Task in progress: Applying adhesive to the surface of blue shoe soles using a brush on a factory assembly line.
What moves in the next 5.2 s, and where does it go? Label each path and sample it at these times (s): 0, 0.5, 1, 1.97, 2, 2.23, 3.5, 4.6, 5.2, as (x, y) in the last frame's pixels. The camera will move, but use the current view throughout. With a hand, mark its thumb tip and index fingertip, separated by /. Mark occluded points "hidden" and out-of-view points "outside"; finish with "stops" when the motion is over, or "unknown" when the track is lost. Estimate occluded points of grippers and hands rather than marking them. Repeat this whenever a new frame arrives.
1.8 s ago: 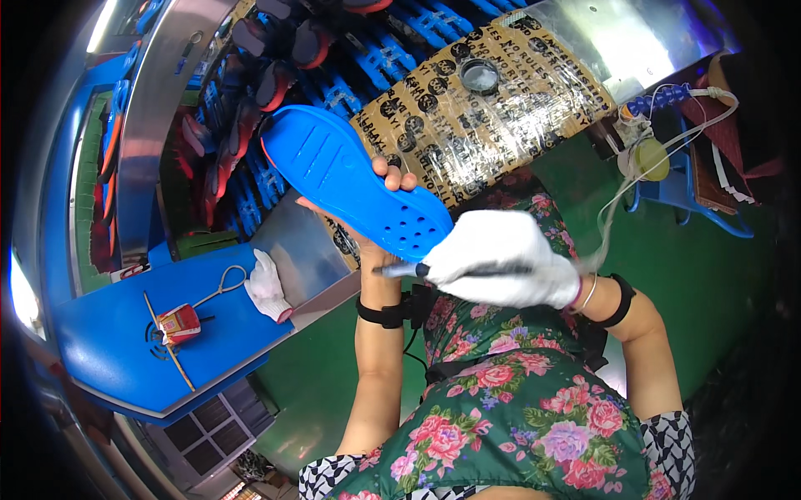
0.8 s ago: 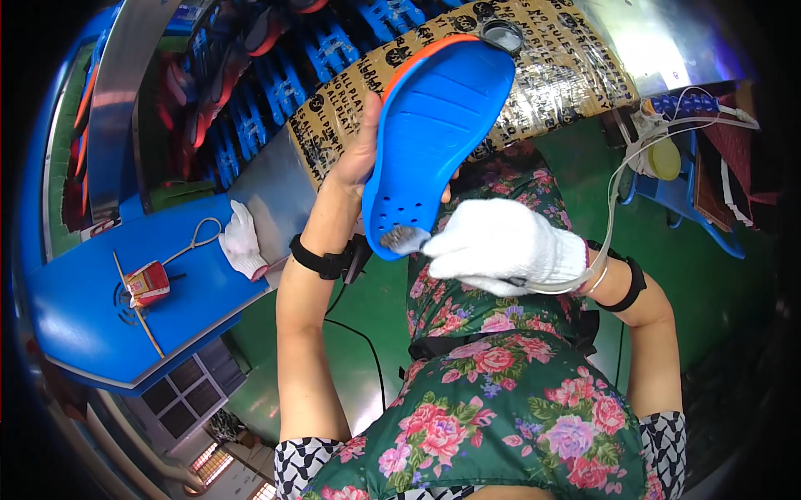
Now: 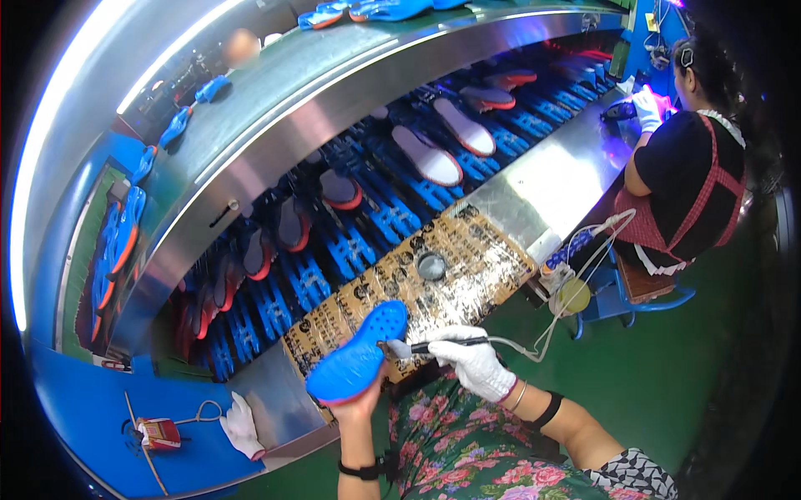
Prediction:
glue brush with feed tube: (428, 346) (421, 349) (407, 339) (400, 369) (398, 373) (408, 359) (426, 377) (421, 430) (428, 317)
blue shoe sole: (357, 356) (396, 361) (400, 349) (371, 345) (368, 345) (359, 341) (370, 319) (405, 319) (395, 334)
left hand: (324, 362)/(342, 340) (368, 389)/(411, 350) (375, 372)/(420, 337) (362, 370)/(394, 330) (360, 367)/(392, 326) (344, 363)/(386, 318) (337, 351)/(389, 310) (341, 349)/(413, 318) (359, 351)/(411, 330)
right hand: (436, 347)/(428, 337) (422, 356)/(415, 340) (418, 355)/(410, 341) (414, 382)/(408, 373) (411, 388)/(404, 380) (420, 378)/(412, 365) (429, 387)/(426, 378) (437, 437)/(425, 434) (436, 329)/(429, 322)

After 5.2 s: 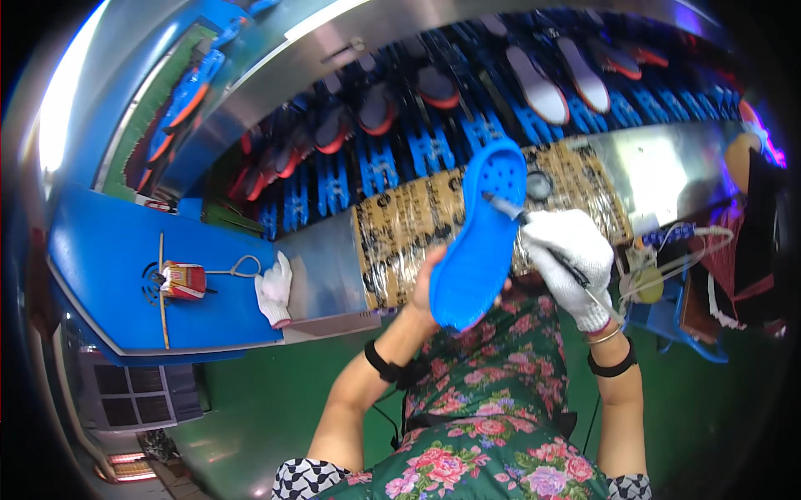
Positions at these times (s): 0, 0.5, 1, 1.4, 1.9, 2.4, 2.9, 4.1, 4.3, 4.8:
glue brush with feed tube: (532, 227) (557, 251) (514, 258) (522, 252) (560, 234) (560, 243) (568, 226) (487, 267) (512, 240) (472, 293)
blue shoe sole: (479, 237) (271, 167) (220, 54) stops
blue shoe sole: hidden outside outside outside outside outside (367, 138) (489, 255) (482, 273) (458, 256)
left hand: (437, 241)/(497, 240) (197, 253)/(315, 148) (193, 95)/(199, 89) (242, 52)/(179, 54) outside outside (348, 143)/(371, 127) (440, 267)/(477, 243) (421, 266)/(474, 237) (424, 272)/(477, 256)
right hand: (534, 244)/(533, 232) (563, 263)/(566, 246) (516, 262)/(516, 248) (521, 257)/(522, 245) (561, 239)/(562, 228) (563, 246)/(561, 236) (568, 228)/(564, 214) (488, 295)/(481, 274) (516, 273)/(514, 244) (473, 314)/(463, 301)

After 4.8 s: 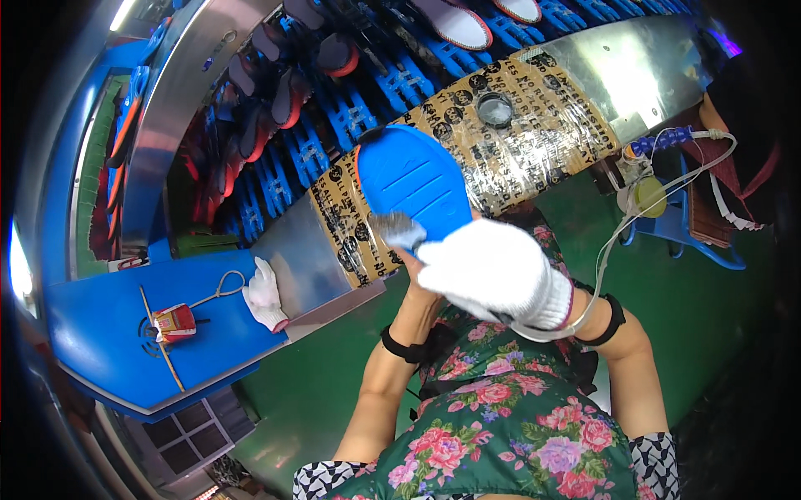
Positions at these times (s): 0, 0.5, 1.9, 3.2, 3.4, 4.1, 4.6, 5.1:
glue brush with feed tube: (436, 257) (460, 232) (465, 279) (479, 243) (489, 213) (454, 208) (428, 232) (455, 208)
blue shoe sole: (425, 210) (411, 210) (386, 190) (408, 181) (385, 178) (431, 218) (438, 213) (421, 207)
left hand: (394, 236)/(448, 204) (350, 226)/(432, 194) (322, 201)/(407, 167) (366, 162)/(430, 153) (356, 185)/(373, 159) (385, 247)/(464, 209) (414, 253)/(458, 215) (396, 238)/(446, 191)
right hand: (445, 278)/(425, 270) (472, 260)/(461, 247) (471, 293)/(462, 285) (488, 249)/(480, 234) (499, 213)/(494, 200) (464, 228)/(462, 203) (444, 257)/(425, 249) (466, 234)/(465, 221)

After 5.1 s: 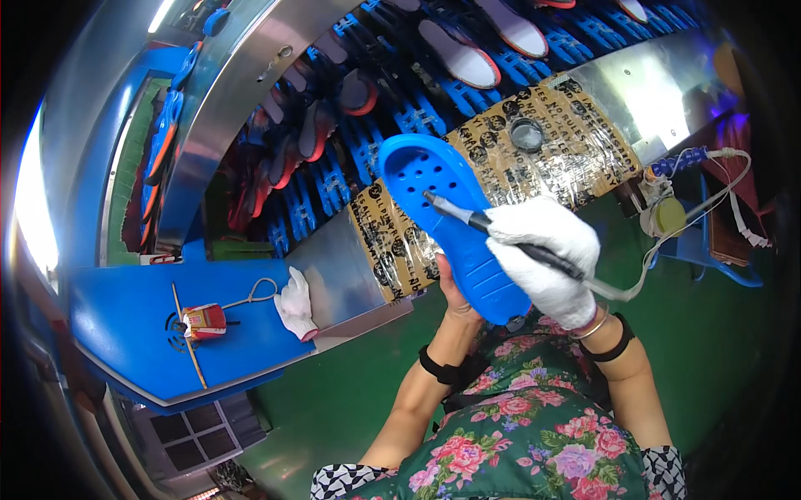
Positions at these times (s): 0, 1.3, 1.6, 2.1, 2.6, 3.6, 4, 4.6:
glue brush with feed tube: (491, 229) (491, 290) (493, 301) (491, 293) (489, 303) (484, 318) (521, 157) (531, 198)
blue shoe sole: (456, 229) (416, 198) (424, 195) (439, 186) (470, 185) (466, 181) (490, 215) (169, 159)
left hand: (432, 257)/(479, 214) (390, 226)/(455, 179) (385, 223)/(458, 171) (392, 215)/(465, 176) (402, 197)/(481, 178) (402, 189)/(487, 174) (450, 223)/(505, 212) (132, 226)/(170, 124)
right hand: (499, 252)/(499, 240) (497, 303)/(492, 291) (502, 312)/(497, 299) (501, 311)/(491, 304) (501, 323)/(485, 316) (492, 329)/(488, 319) (527, 170)/(521, 157) (537, 203)/(534, 185)

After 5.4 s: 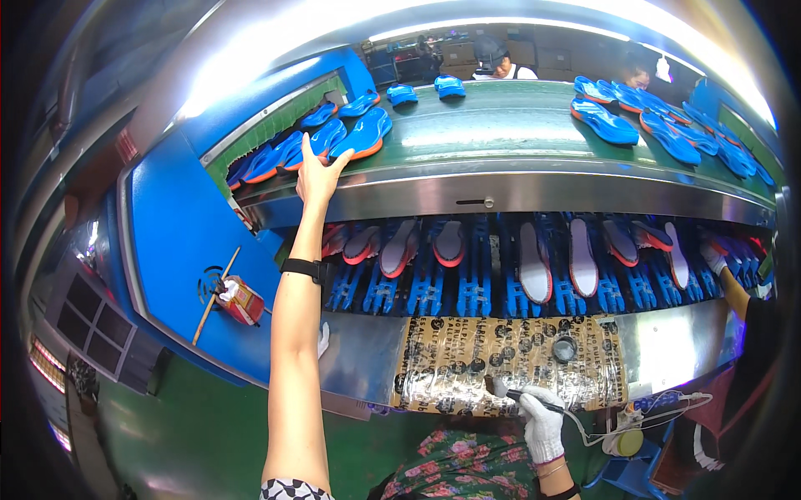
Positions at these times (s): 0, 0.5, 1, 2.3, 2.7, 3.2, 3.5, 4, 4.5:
glue brush with feed tube: (521, 397) (539, 395) (562, 398) (541, 384) (542, 388) (544, 387) (518, 402) (520, 395) (496, 428)
blue shoe sole: (605, 122) (605, 122) (602, 121) (506, 406) (505, 405) (506, 411) (500, 406) (494, 396) (486, 386)
left hand: (353, 153)/(301, 136) (492, 159)/(489, 132) (601, 130)/(589, 116) (464, 379)/(519, 385) (462, 378)/(510, 377) (470, 386)/(513, 388) (462, 380)/(509, 382) (458, 371)/(502, 370) (440, 365)/(510, 382)
right hand: (524, 399)/(527, 389) (540, 397)/(540, 389) (564, 400)/(564, 393) (538, 393)/(543, 378) (538, 399)/(545, 388) (536, 402)/(542, 394) (517, 416)/(520, 410) (519, 412)/(521, 403) (494, 446)/(496, 433)

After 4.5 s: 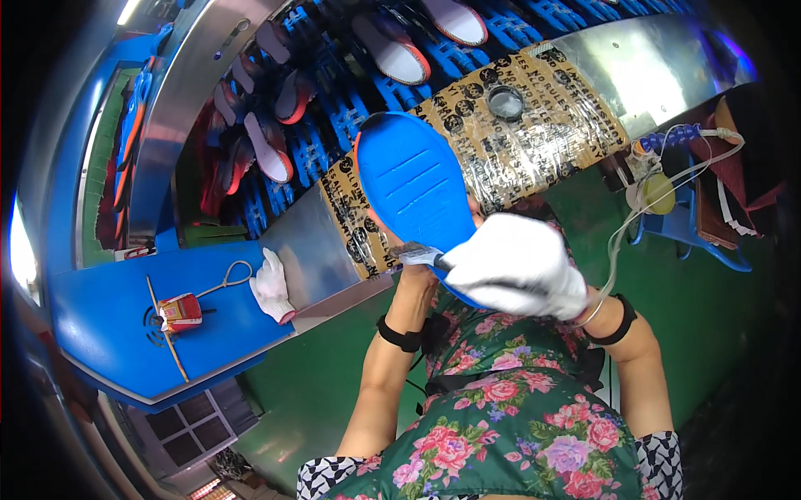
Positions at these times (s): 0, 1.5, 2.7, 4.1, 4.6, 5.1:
glue brush with feed tube: (456, 265) (473, 256) (473, 269) (490, 210) (469, 201) (452, 226)
blue shoe sole: (423, 206) (408, 182) (422, 180) (423, 240) (449, 214) (452, 213)
left hand: (356, 215)/(453, 182) (349, 198)/(439, 154) (345, 160)/(441, 141) (367, 250)/(431, 226) (404, 247)/(482, 210) (424, 240)/(470, 210)
right hand: (471, 287)/(456, 275) (482, 264)/(475, 250) (482, 286)/(476, 275) (499, 208)/(492, 196) (481, 216)/(476, 194) (467, 244)/(454, 230)

